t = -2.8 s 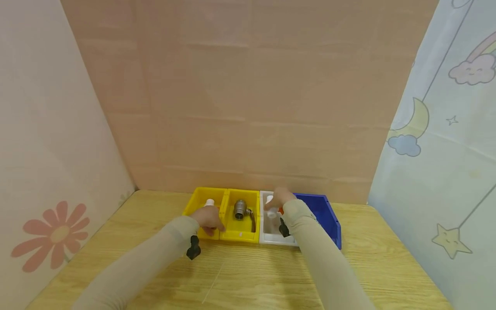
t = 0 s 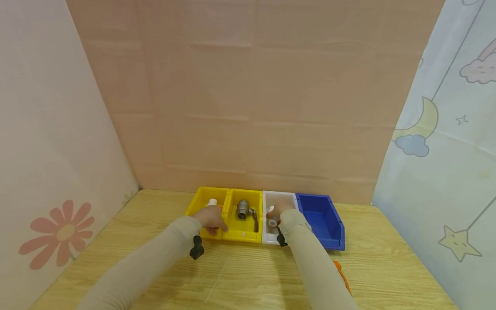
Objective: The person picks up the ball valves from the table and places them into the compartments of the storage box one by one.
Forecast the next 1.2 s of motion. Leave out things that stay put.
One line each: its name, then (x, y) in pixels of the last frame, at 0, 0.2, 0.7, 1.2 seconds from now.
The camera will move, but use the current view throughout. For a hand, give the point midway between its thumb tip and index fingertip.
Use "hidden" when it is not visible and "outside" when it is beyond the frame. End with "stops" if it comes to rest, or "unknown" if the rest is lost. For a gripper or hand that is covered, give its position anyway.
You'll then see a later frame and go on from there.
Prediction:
right hand: (275, 217) (274, 220) (273, 218) (274, 207)

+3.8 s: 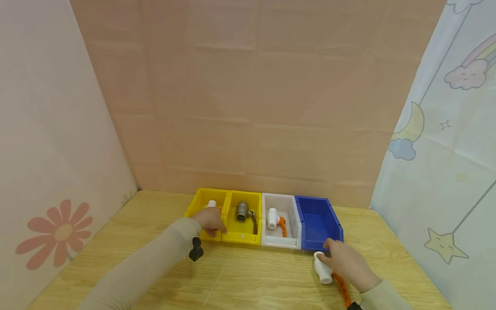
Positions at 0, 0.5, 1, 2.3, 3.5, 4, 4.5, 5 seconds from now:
large white ball valve with orange handle: (327, 269) (327, 269) (327, 269) (326, 269) (326, 269) (325, 267) (325, 249) (323, 219)
right hand: (326, 258) (326, 261) (325, 264) (324, 268) (322, 269) (322, 267) (321, 251) (320, 223)

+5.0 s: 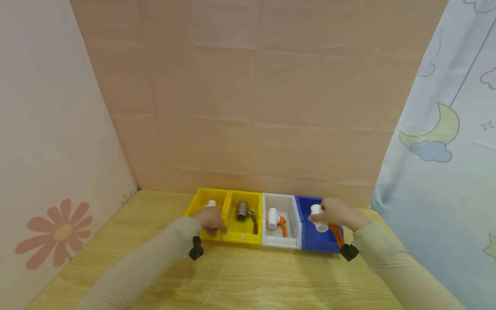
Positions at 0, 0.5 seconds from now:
large white ball valve with orange handle: (323, 219) (322, 203)
right hand: (320, 223) (317, 208)

